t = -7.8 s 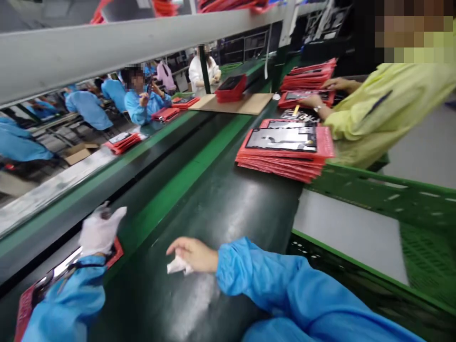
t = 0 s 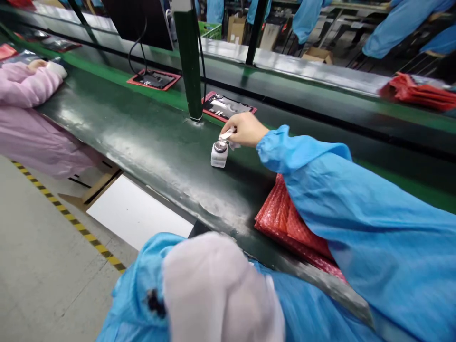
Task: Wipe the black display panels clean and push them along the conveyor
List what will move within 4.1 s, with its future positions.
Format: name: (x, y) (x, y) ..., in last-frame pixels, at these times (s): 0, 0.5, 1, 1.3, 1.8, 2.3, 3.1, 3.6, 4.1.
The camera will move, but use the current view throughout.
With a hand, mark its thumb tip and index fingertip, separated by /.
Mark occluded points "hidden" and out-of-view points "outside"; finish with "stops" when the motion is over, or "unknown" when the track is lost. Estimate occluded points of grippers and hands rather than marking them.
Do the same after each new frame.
white wiping cloth: (228, 136) (388, 167) (306, 175) (312, 157) (342, 193) (337, 229) (454, 241) outside (322, 214)
black display panel: (337, 201) (337, 201) (337, 201) (337, 201) (337, 201) (337, 201) (324, 203) (314, 204) (304, 205)
right hand: (228, 138)/(224, 139) (365, 167)/(363, 167) (309, 175)/(297, 178) (313, 164)/(302, 167) (340, 193)/(325, 193) (349, 208)/(327, 212) outside/(432, 217) outside (333, 201)/(317, 203)

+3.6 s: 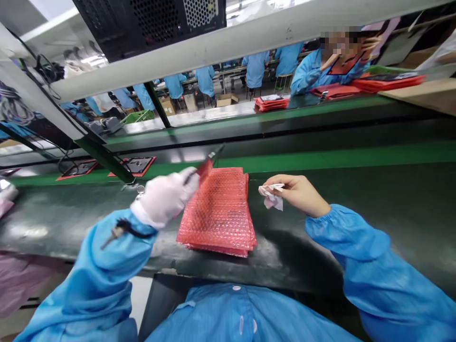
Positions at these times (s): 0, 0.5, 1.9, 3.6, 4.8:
white wiping cloth: (271, 196) (221, 214) (213, 205) (258, 209) (245, 187)
black display panel: (217, 208) (210, 213) (207, 211) hidden (203, 160)
red bubble wrap sleeve: (217, 207) (217, 207) (217, 207) hidden (205, 160)
right hand: (267, 189)/(266, 190) (222, 201)/(217, 207) (212, 198)/(206, 206) (261, 211)/(249, 208) (249, 183)/(239, 183)

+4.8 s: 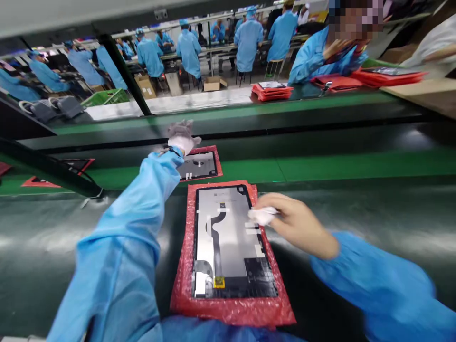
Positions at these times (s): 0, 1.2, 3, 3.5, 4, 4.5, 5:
white wiping cloth: (261, 216) (212, 268) (307, 268) (276, 286) (234, 241) (239, 251) (219, 198)
black display panel: (196, 165) (117, 196) stops
black display panel: (229, 241) (229, 241) (226, 234) (220, 245) (215, 258) stops
red bubble wrap sleeve: (199, 165) (118, 195) stops
left hand: (201, 138)/(191, 125) (207, 301)/(213, 295) (261, 280)/(246, 250) unknown
right hand: (266, 210)/(253, 209) (209, 244)/(204, 256) (299, 266)/(292, 258) (276, 279)/(268, 284) (235, 230)/(228, 239) (241, 243)/(232, 249) (217, 203)/(213, 211)

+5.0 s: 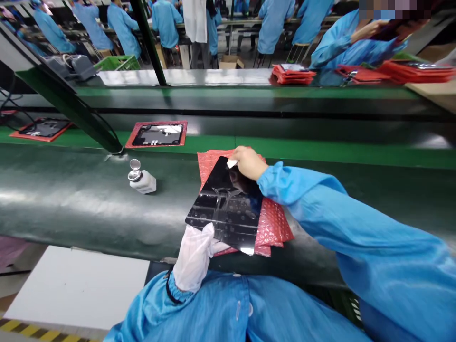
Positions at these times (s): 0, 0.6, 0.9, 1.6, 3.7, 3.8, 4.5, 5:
white wiping cloth: (232, 162) (210, 187) (233, 230) (286, 223) (292, 187) (267, 180) (139, 177) (215, 171)
black display panel: (228, 204) (229, 209) (230, 202) hidden (212, 132) (175, 133) stops
red bubble wrap sleeve: (241, 198) (241, 198) (241, 198) (243, 205) (213, 134) (175, 134) stops
right hand: (229, 166)/(225, 173) (214, 180)/(208, 188) (234, 215)/(224, 226) (289, 217)/(274, 222) (287, 183)/(283, 184) (265, 176)/(263, 176) (141, 176)/(138, 180) (213, 168)/(210, 170)

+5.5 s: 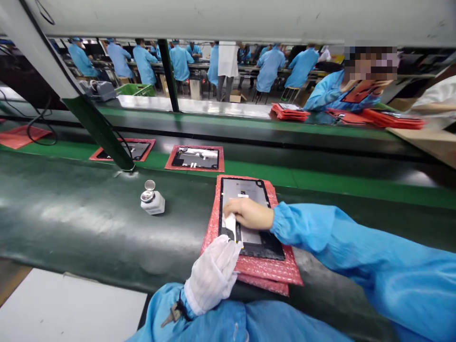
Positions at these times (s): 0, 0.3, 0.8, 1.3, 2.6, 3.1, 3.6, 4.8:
white wiping cloth: (229, 221) (227, 224) (251, 233) (254, 214) (298, 246) (318, 257) (302, 240) (266, 200)
black display panel: (249, 217) (249, 217) (249, 217) (249, 217) (249, 208) hidden hidden (248, 236)
left hand: (232, 270)/(240, 249) (235, 272)/(240, 249) (233, 270)/(240, 246) (232, 270)/(240, 247) (265, 252)/(253, 235) unknown
right hand: (234, 203)/(222, 209) (232, 213)/(223, 220) (257, 215)/(245, 221) (258, 219)/(247, 226) (302, 240)/(295, 241) (322, 254)/(316, 251) (303, 239)/(293, 235) (269, 212)/(255, 211)

